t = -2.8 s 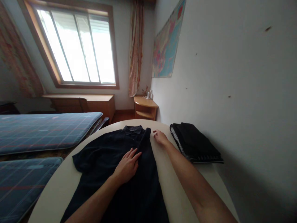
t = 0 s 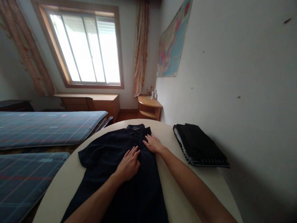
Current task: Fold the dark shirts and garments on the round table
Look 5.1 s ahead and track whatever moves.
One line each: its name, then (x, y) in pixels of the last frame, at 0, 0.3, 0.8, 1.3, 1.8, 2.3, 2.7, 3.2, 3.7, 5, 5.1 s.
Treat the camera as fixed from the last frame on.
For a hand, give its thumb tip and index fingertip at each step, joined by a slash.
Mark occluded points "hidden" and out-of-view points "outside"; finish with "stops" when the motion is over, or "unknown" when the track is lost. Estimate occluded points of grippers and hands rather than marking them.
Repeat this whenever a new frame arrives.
dark navy polo shirt: (126, 168) (126, 169) (125, 167) (128, 173) (144, 173) (153, 170) (148, 173) (146, 173) (147, 172) (149, 170) (148, 169)
left hand: (137, 161)/(140, 152) (137, 161)/(140, 153) (137, 161)/(141, 152) (139, 158)/(141, 149) (150, 150)/(148, 142) (156, 149)/(155, 141) (126, 152)/(125, 144) (105, 142)/(104, 139) (107, 147)/(102, 142) (118, 154)/(124, 152) (118, 154)/(124, 152)
right hand: (143, 141)/(145, 136) (144, 138)/(148, 132) (142, 135)/(145, 131) (143, 150)/(143, 142) (159, 167)/(155, 153) (161, 159)/(162, 150) (161, 159)/(161, 151) (152, 159)/(154, 150) (142, 171)/(141, 158) (135, 149)/(136, 145) (132, 141)/(133, 138)

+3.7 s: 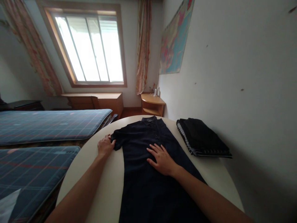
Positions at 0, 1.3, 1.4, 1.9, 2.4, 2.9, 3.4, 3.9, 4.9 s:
dark navy polo shirt: (152, 161) (154, 159) (153, 159) (153, 155) (153, 156) (154, 156) (153, 156) (154, 157) (163, 161)
left hand: (114, 140)/(110, 136) (125, 146)/(130, 144) (125, 145)/(131, 144) (125, 145)/(131, 145) (124, 144)/(128, 143) (127, 142)/(126, 138) (129, 142)/(129, 139) (135, 143)/(137, 145) (157, 160)/(155, 148)
right hand: (148, 160)/(147, 149) (141, 140)/(142, 137) (138, 134)/(138, 131) (127, 128)/(126, 127) (130, 129)/(129, 125) (134, 135)/(134, 130) (129, 130)/(134, 129) (137, 131)/(133, 125) (164, 140)/(160, 138)

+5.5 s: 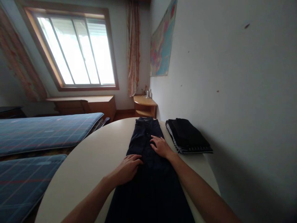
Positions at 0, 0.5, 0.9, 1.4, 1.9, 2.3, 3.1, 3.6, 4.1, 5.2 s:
dark navy polo shirt: (149, 162) (147, 163) (149, 164) (150, 163) (150, 163) (150, 163) (151, 164) (151, 158) (149, 152) (150, 154)
left hand: (136, 168)/(143, 165) (125, 186)/(134, 187) (129, 184)/(136, 187) (144, 196)/(149, 200) (151, 198)/(154, 201) (151, 214)/(164, 183) (144, 168)/(147, 154) (142, 166)/(145, 152) stops
right hand: (151, 145)/(149, 142) (148, 145)/(146, 143) (148, 145)/(146, 143) (149, 141)/(148, 139) (148, 137)/(148, 137) (149, 139)/(149, 135) (146, 142)/(148, 140) (141, 130)/(142, 127) (134, 124)/(136, 123) (143, 127)/(141, 124)

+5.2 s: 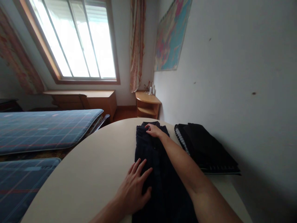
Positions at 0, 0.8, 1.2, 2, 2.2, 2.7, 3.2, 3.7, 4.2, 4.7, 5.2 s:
dark navy polo shirt: (157, 168) (158, 174) (156, 173) (158, 183) (160, 190) (161, 205) (159, 200) (159, 202) (160, 207) (155, 170) (154, 172)
left hand: (146, 189)/(152, 168) (147, 186)/(152, 169) (149, 194)/(154, 179) (157, 217)/(160, 186) outside/(160, 197) outside outside outside outside (136, 167)/(134, 157) (136, 176)/(136, 162)
right hand: (147, 131)/(146, 128) (144, 152)/(145, 144) (143, 147)/(144, 140) (159, 194)/(157, 173) (161, 220)/(159, 186) outside outside outside outside (169, 163)/(166, 159) (169, 175)/(166, 163)

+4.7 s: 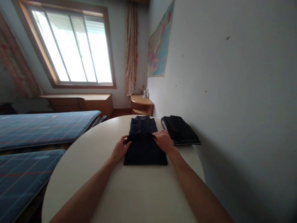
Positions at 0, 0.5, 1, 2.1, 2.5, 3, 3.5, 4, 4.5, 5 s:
dark navy polo shirt: (144, 143) (144, 145) (143, 154) (142, 154) (142, 164) (141, 160) (142, 173) (142, 168) (143, 178) (143, 174)
left hand: (131, 141)/(130, 136) (131, 147)/(131, 140) (129, 154)/(131, 144) (129, 150)/(131, 140) (127, 154)/(133, 146) (128, 147)/(130, 140) (125, 156)/(130, 151) (128, 148)/(131, 142) (125, 158)/(130, 153) (126, 145)/(130, 142)
right hand: (154, 137)/(152, 136) (154, 146)/(153, 141) (154, 155)/(154, 149) (156, 147)/(154, 145) (157, 156)/(152, 151) (155, 147)/(152, 142) (156, 156)/(154, 153) (154, 148)/(152, 145) (157, 158)/(158, 158) (154, 145)/(152, 143)

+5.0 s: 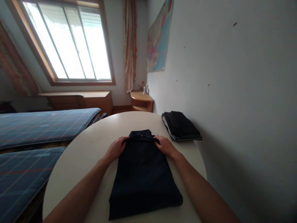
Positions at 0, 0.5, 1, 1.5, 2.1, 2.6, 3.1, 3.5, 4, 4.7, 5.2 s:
dark navy polo shirt: (143, 170) (143, 178) (143, 173) (145, 173) (144, 173) (143, 172) (135, 172) (135, 171) (134, 170) (138, 161) (139, 160)
left hand: (126, 142)/(130, 139) (124, 149)/(129, 145) (125, 139)/(127, 135) (126, 140)/(125, 133) (138, 150)/(135, 141) (151, 173)/(149, 154) (147, 168)/(145, 163) (149, 170)/(149, 153) (147, 173)/(149, 154) (148, 175)/(151, 155) (157, 192)/(163, 169)
right hand: (155, 142)/(152, 139) (157, 149)/(154, 148) (155, 137)/(154, 132) (157, 134)/(156, 131) (141, 152)/(140, 142) (147, 144)/(149, 138) (157, 141)/(158, 143) (156, 137)/(156, 139) (151, 142)/(158, 142) (158, 140)/(162, 141) (161, 141)/(163, 140)

